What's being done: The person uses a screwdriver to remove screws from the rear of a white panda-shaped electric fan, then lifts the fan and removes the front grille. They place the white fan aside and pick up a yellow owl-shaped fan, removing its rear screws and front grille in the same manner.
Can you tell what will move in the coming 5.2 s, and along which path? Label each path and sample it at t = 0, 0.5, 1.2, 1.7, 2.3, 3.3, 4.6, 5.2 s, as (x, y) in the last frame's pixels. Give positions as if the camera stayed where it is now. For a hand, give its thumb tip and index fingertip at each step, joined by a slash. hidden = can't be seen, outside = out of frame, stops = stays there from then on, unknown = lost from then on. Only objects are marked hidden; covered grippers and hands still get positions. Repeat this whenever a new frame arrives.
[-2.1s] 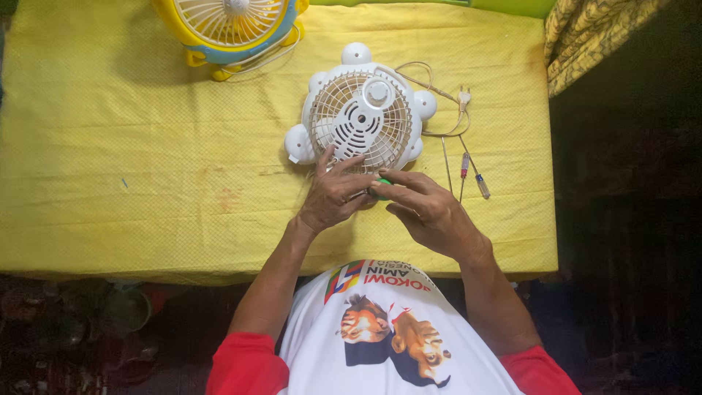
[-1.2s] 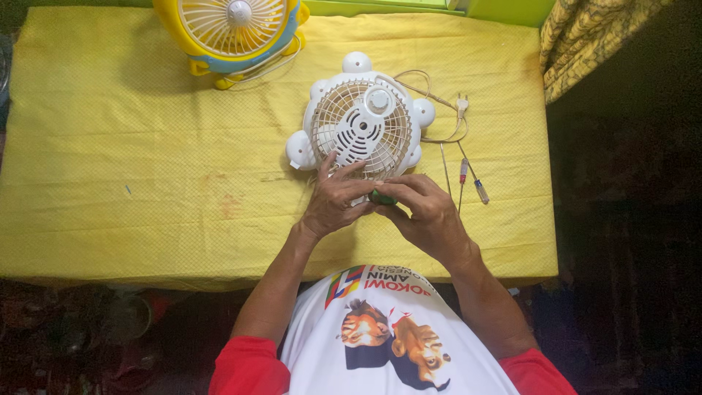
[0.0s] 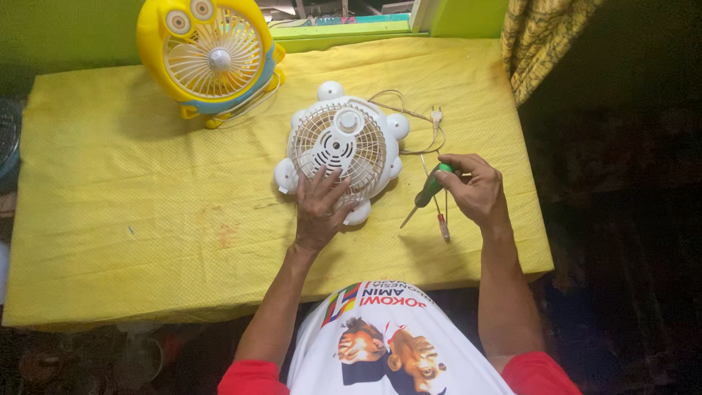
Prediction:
white panda-shaped fan: (341, 149) (344, 148) (348, 148) (347, 141) (326, 159) (329, 162) (246, 155) (263, 165)
green-handled screwdriver: (427, 193) (423, 190) (396, 192) stops
beige power cord with white plug: (420, 122) (420, 122) (420, 122) (420, 122) (420, 122) (420, 122) (398, 121) (400, 123)
left hand: (356, 205)/(350, 181) (299, 155)/(287, 139) (310, 135)/(290, 130) (313, 153)/(299, 127) (318, 212)/(280, 178) (339, 135)/(326, 117) (189, 190)/(206, 176) (194, 188)/(212, 177)
right hand: (439, 173)/(441, 158) (435, 158)/(440, 150) (396, 168)/(397, 160) (400, 154)/(406, 140) (381, 135)/(385, 117) (384, 142)/(388, 121) (373, 189)/(362, 180) (351, 206)/(345, 200)

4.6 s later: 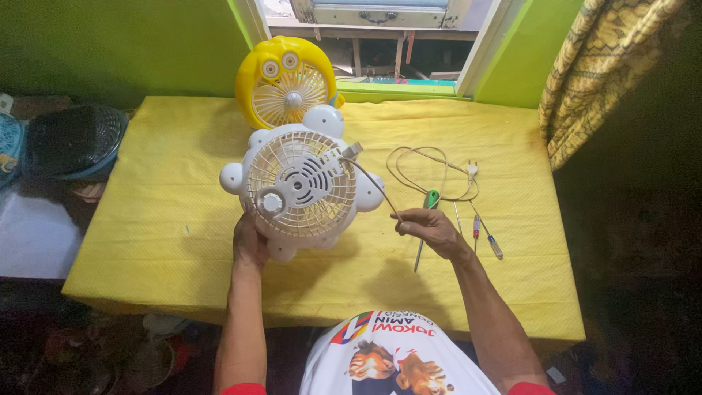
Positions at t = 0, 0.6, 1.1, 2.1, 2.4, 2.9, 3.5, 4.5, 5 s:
white panda-shaped fan: (299, 183) (312, 193) (332, 229) (312, 205) (304, 190) (294, 177) (297, 208) (328, 220) (305, 187)
beige power cord with white plug: (433, 176) (434, 178) (440, 166) (431, 173) (430, 189) (436, 193) (433, 191) (431, 187) (410, 201)
left hand: (249, 204)/(263, 196) (254, 203)/(269, 197) (264, 207)/(286, 208) (256, 209)/(267, 206) (245, 204)/(260, 195) (264, 213)/(268, 199) (241, 218)/(258, 212) (267, 209)/(273, 200) (246, 203)/(255, 196)
right hand: (403, 227)/(395, 218) (382, 241)/(376, 235) (399, 190)/(396, 186) (384, 190)/(383, 180) (384, 210)/(382, 199) (382, 226)/(374, 211) (383, 216)/(375, 211) (387, 172)/(392, 168) (402, 209)/(399, 194)

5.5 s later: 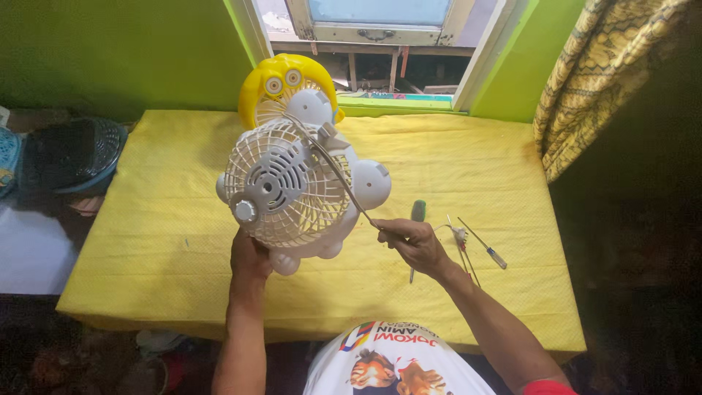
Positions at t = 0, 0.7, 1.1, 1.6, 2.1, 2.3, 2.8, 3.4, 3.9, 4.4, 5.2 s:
white panda-shaped fan: (297, 187) (322, 230) (337, 236) stops
beige power cord with white plug: (378, 225) (398, 201) (395, 202) (399, 196) (386, 209) (384, 208) (390, 220) stops
left hand: (250, 217)/(263, 208) (259, 219)/(275, 212) (275, 217)/(291, 216) (280, 214)/(293, 210) (286, 220)/(291, 212) (283, 223)/(288, 219) (288, 224)/(290, 212) stops
right hand: (386, 236)/(374, 223) (400, 207)/(394, 202) (407, 183)/(409, 187) (405, 183)/(403, 182) (390, 198)/(386, 187) (392, 206)/(391, 193) (392, 218)/(395, 217) (391, 214)/(388, 212) (402, 222)/(388, 214) (394, 227)/(390, 214) (398, 233)/(390, 218)

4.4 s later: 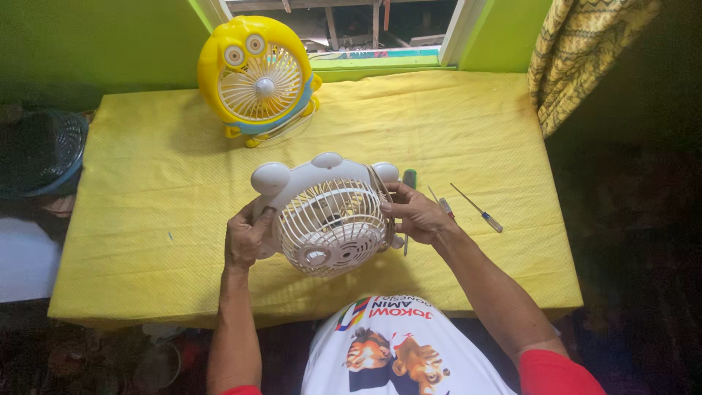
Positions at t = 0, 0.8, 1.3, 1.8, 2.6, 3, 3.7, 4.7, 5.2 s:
white panda-shaped fan: (328, 217) (324, 215) (324, 215) (324, 214) (317, 212) (316, 215) (310, 207) (336, 183) (343, 175)
beige power cord with white plug: (382, 197) (379, 195) (379, 195) (378, 195) (370, 192) (367, 194) (357, 177) hidden hidden
left hand: (271, 211)/(271, 195) (269, 208)/(269, 195) (268, 208)/(270, 196) (269, 208)/(270, 198) (261, 210)/(262, 199) (258, 213)/(259, 201) (266, 214)/(260, 204) (324, 159)/(294, 177) (261, 139)/(273, 148)
right hand: (383, 204)/(378, 189) (388, 210)/(379, 194) (387, 207)/(383, 195) (386, 206)/(387, 201) (390, 192)/(384, 191) (381, 201)/(377, 190) (359, 233)/(366, 196) (372, 195)/(375, 169) (385, 205)/(394, 180)

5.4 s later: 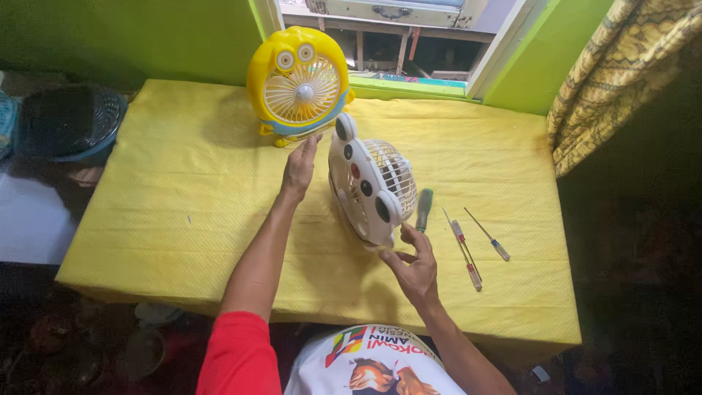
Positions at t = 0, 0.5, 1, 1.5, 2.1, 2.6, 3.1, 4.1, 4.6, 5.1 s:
white panda-shaped fan: (370, 187) (379, 191) (346, 198) (244, 187) (193, 127) (196, 111) (188, 113) (174, 109) stops
yellow owl-shaped fan: (301, 86) (301, 86) (301, 86) (301, 86) (301, 86) (301, 86) (301, 86) (294, 92) (295, 98) (311, 133)
left hand: (311, 137)/(320, 135) (327, 139)/(338, 135) (270, 155)/(279, 150) (132, 193)/(142, 187) (84, 141)/(83, 134) (97, 124)/(98, 122) (100, 127)/(95, 130) (242, 101)/(239, 96) (240, 98)/(241, 94) (242, 125)/(257, 121)
right hand: (383, 253)/(402, 224) (374, 242)/(390, 228) (361, 241)/(374, 218) (269, 194)/(273, 168) (197, 108)/(199, 81) (197, 85)/(194, 62) (190, 85)/(193, 59) (354, 69)/(359, 80) (339, 62)/(336, 70) (359, 118)/(359, 114)

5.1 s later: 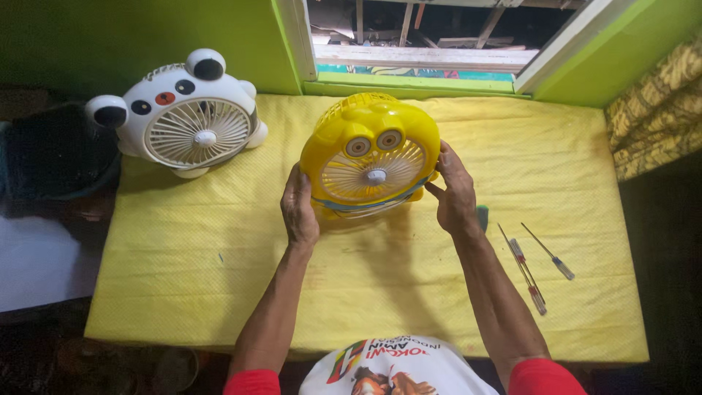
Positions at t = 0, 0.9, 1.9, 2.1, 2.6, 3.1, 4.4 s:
yellow owl-shaped fan: (371, 160) (417, 234) (412, 233) (407, 245) (407, 257) (398, 256) (398, 216)
left hand: (302, 173)/(314, 161) (364, 254)/(376, 241) (381, 259)/(380, 245) (374, 262)/(370, 246) (375, 269)/(372, 257) (445, 322)/(423, 282) (443, 292)/(437, 268)
right hand: (447, 156)/(435, 140) (506, 289)/(503, 258) (482, 296)/(497, 273) (479, 305)/(495, 284) (502, 270)/(493, 255) (467, 246)/(461, 235) (486, 237)/(490, 234)

